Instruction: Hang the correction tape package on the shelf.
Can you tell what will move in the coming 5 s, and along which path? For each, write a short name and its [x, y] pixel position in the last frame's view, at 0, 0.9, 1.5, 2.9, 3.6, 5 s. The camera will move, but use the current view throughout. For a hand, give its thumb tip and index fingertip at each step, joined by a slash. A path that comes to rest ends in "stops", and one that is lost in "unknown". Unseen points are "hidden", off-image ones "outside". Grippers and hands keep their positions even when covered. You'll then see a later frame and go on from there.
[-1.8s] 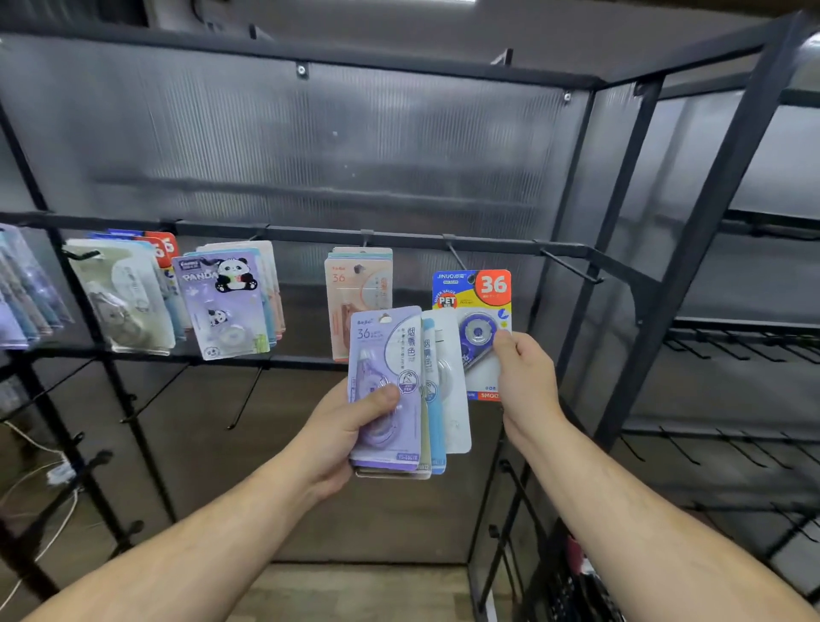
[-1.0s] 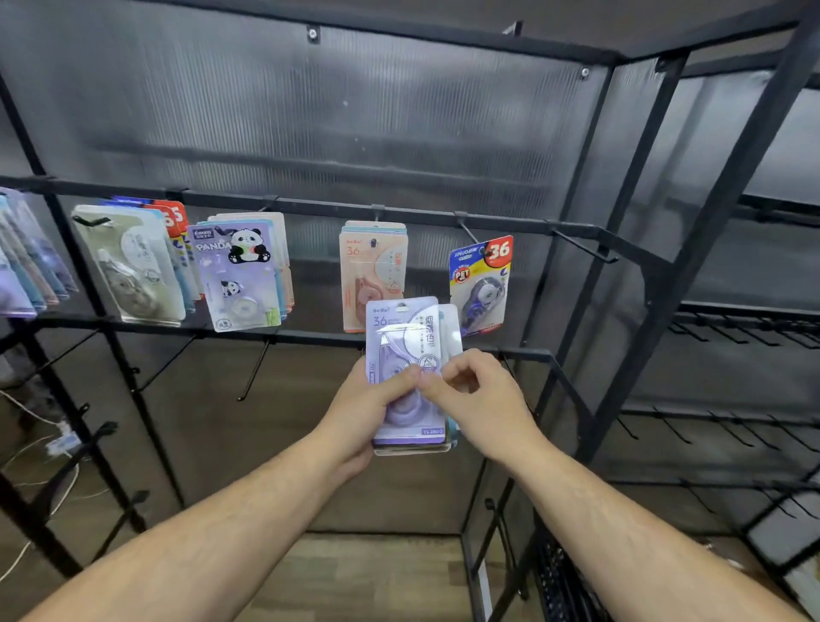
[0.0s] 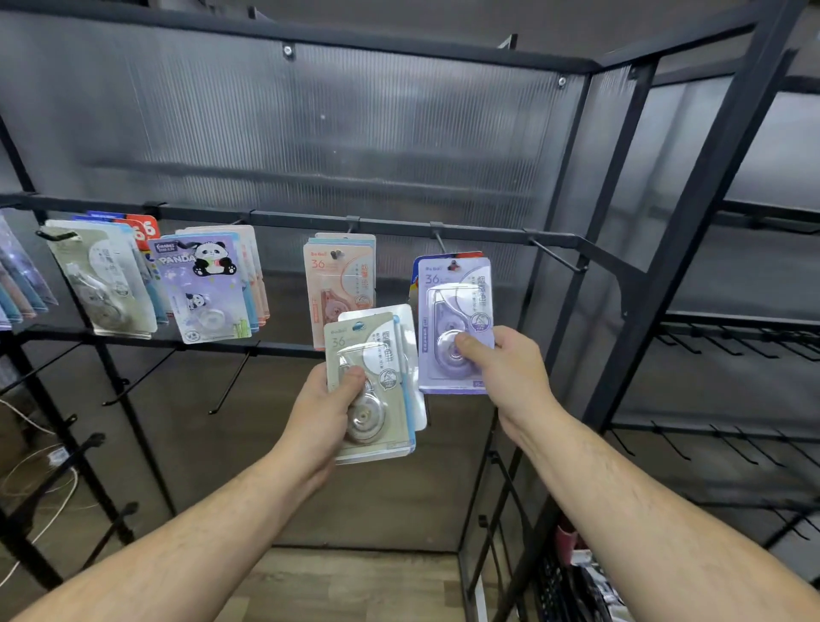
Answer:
purple correction tape package: [455, 326] [441, 280] [441, 280] hidden hidden hidden
beige correction tape package: [368, 386] [385, 386] [436, 368] [442, 289] [442, 289] hidden
light blue correction tape package: hidden hidden [383, 383] [411, 386] [442, 322] hidden
white correction tape package: [411, 364] [411, 319] hidden [372, 346] [350, 368] [446, 315]
left hand: [359, 367]/[366, 365] [386, 371]/[378, 364] [381, 374]/[382, 368] [375, 368]/[376, 366] [330, 371]/[342, 366] [432, 329]/[421, 337]
right hand: [457, 335]/[457, 335] [386, 395]/[416, 398] [444, 373]/[458, 370] [428, 385]/[422, 370] [461, 310]/[467, 330] [500, 389]/[502, 361]

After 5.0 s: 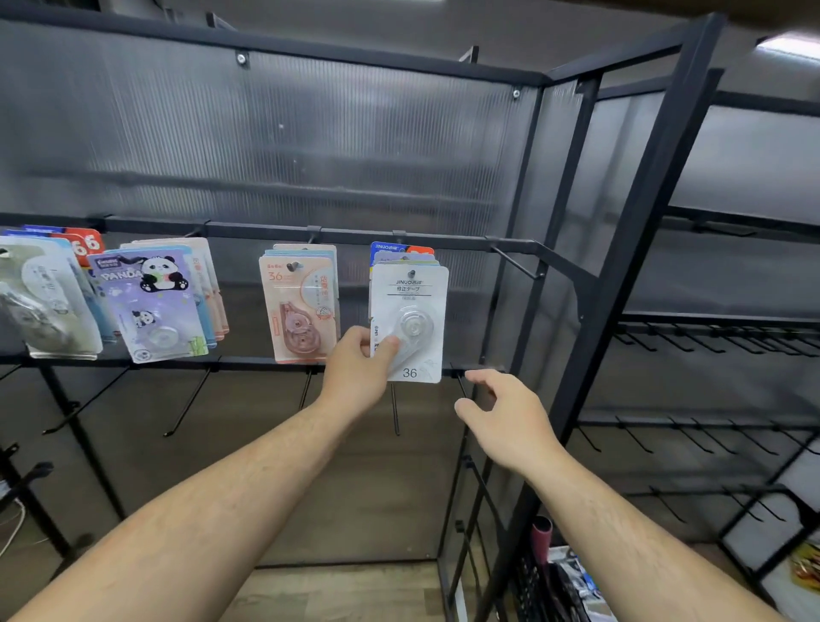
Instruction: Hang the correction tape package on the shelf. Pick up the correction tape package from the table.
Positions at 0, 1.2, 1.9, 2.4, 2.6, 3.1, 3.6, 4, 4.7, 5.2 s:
left hand: [394, 338]/[384, 346] outside unknown
right hand: [462, 396]/[465, 368] outside unknown

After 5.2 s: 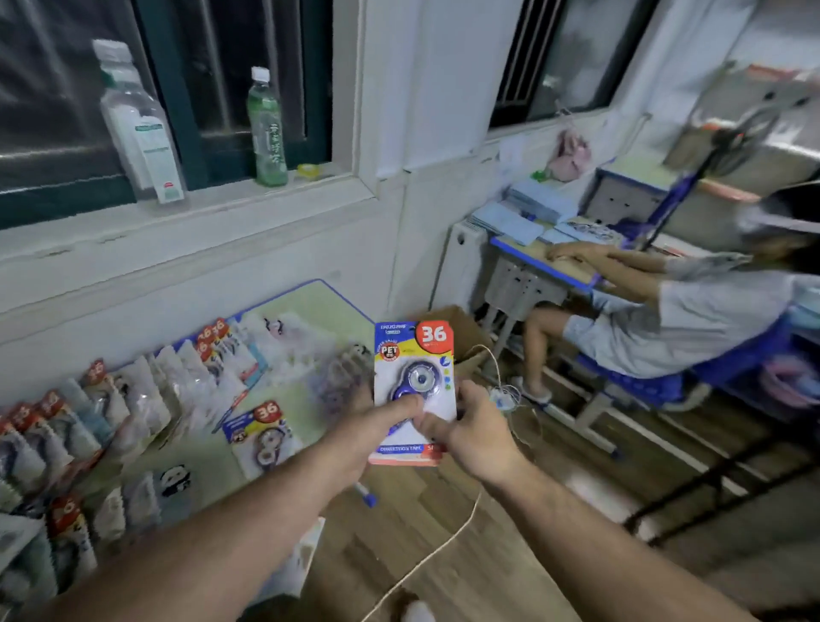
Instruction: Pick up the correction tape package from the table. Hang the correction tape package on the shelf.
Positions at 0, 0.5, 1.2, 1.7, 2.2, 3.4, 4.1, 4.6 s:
blue and red correction tape package: [414, 389] outside hidden hidden hidden hidden hidden hidden
left hand: [423, 406]/[417, 381] outside/[787, 589] unknown
right hand: [414, 420]/[423, 403] outside unknown

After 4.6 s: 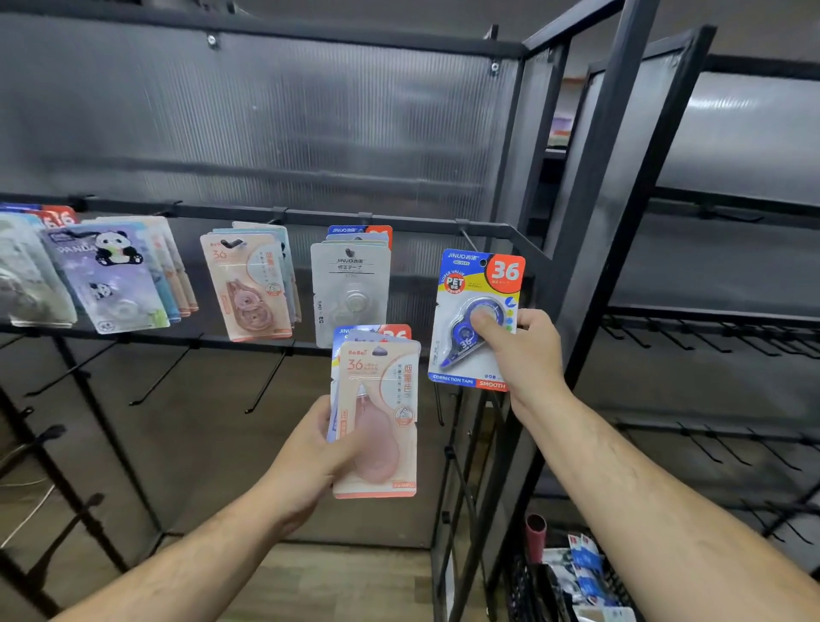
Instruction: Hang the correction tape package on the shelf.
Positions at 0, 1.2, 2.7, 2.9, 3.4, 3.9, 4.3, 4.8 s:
blue and red correction tape package: [475, 321] [437, 243] stops
pink correction tape package: [377, 418] [387, 401] [445, 268] [445, 268] hidden hidden hidden hidden
purple correction tape package: hidden hidden [409, 368] [449, 344] [469, 308] [464, 288] [452, 258] [452, 258]
blue and red correction tape package: [359, 336] [389, 316] [380, 340] [399, 350] [388, 350] [387, 349] [438, 345] [471, 318]
left hand: [375, 439]/[368, 407] [413, 409]/[400, 382] [408, 377]/[403, 367] [403, 373]/[408, 362] [375, 371]/[380, 358] [372, 370]/[377, 358] [424, 370]/[416, 363] [421, 387]/[419, 347]
right hand: [475, 309]/[497, 315] [429, 392]/[443, 392] [435, 382]/[439, 383] [476, 353]/[479, 364] [499, 311]/[497, 321] [475, 320]/[480, 346] [455, 356]/[457, 354] [489, 316]/[492, 325]

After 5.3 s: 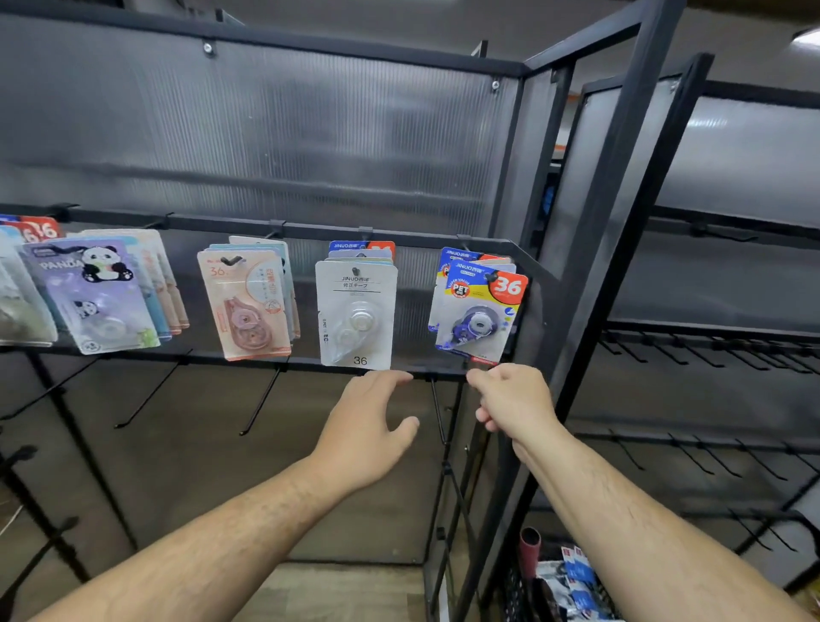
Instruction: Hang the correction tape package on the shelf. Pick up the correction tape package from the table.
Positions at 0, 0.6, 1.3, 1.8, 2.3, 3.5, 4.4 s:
left hand: [410, 417]/[406, 375] [265, 513]/[249, 460] outside unknown
right hand: [472, 377]/[480, 395] [276, 488]/[272, 436] outside outside outside outside outside

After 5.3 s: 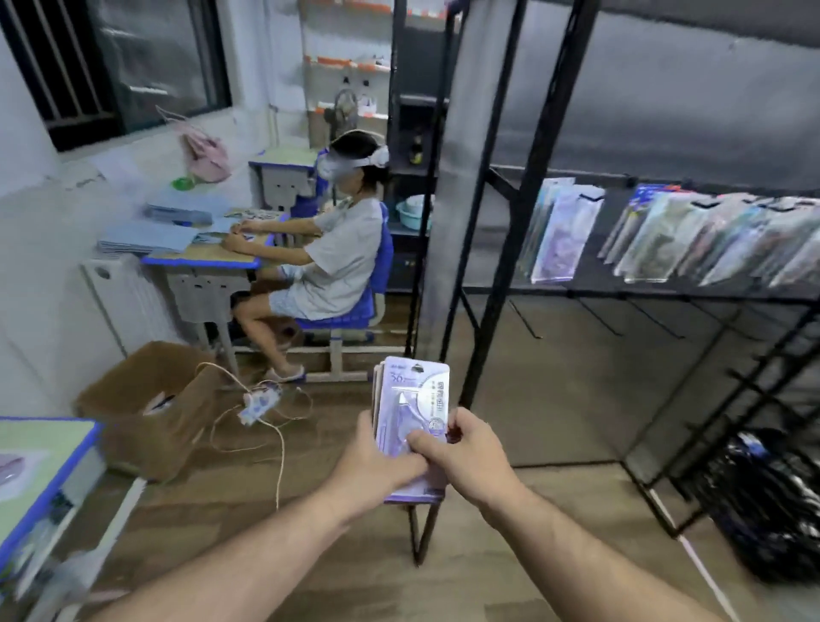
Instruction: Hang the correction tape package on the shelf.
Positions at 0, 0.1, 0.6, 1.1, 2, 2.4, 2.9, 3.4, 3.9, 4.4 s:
purple correction tape package: [414, 427] [501, 438] [776, 452] [699, 389] [628, 356] [610, 310] stops
beige correction tape package: hidden hidden [634, 433] [572, 393] [520, 387] [533, 385] [543, 387] [551, 378] [537, 366] [555, 326]
beige-topped stack of correction tape packages: hidden hidden hidden hidden hidden hidden hidden [497, 394] [499, 394] [531, 381]
left hand: [427, 472]/[403, 422] [501, 478]/[467, 426] [650, 443]/[641, 434] [588, 400]/[577, 391] [518, 385]/[498, 378] [539, 379]/[509, 375] [532, 378]/[522, 375] [488, 391]/[487, 386] [489, 394]/[490, 388] [522, 380]/[516, 378]
right hand: [409, 440]/[428, 438] [482, 446]/[496, 448] [686, 451]/[703, 453] [627, 401]/[635, 403] [551, 376]/[579, 377] [559, 365]/[570, 380] [550, 388]/[555, 377] [560, 379]/[566, 373] [546, 368]/[553, 380] [548, 380]/[556, 381]

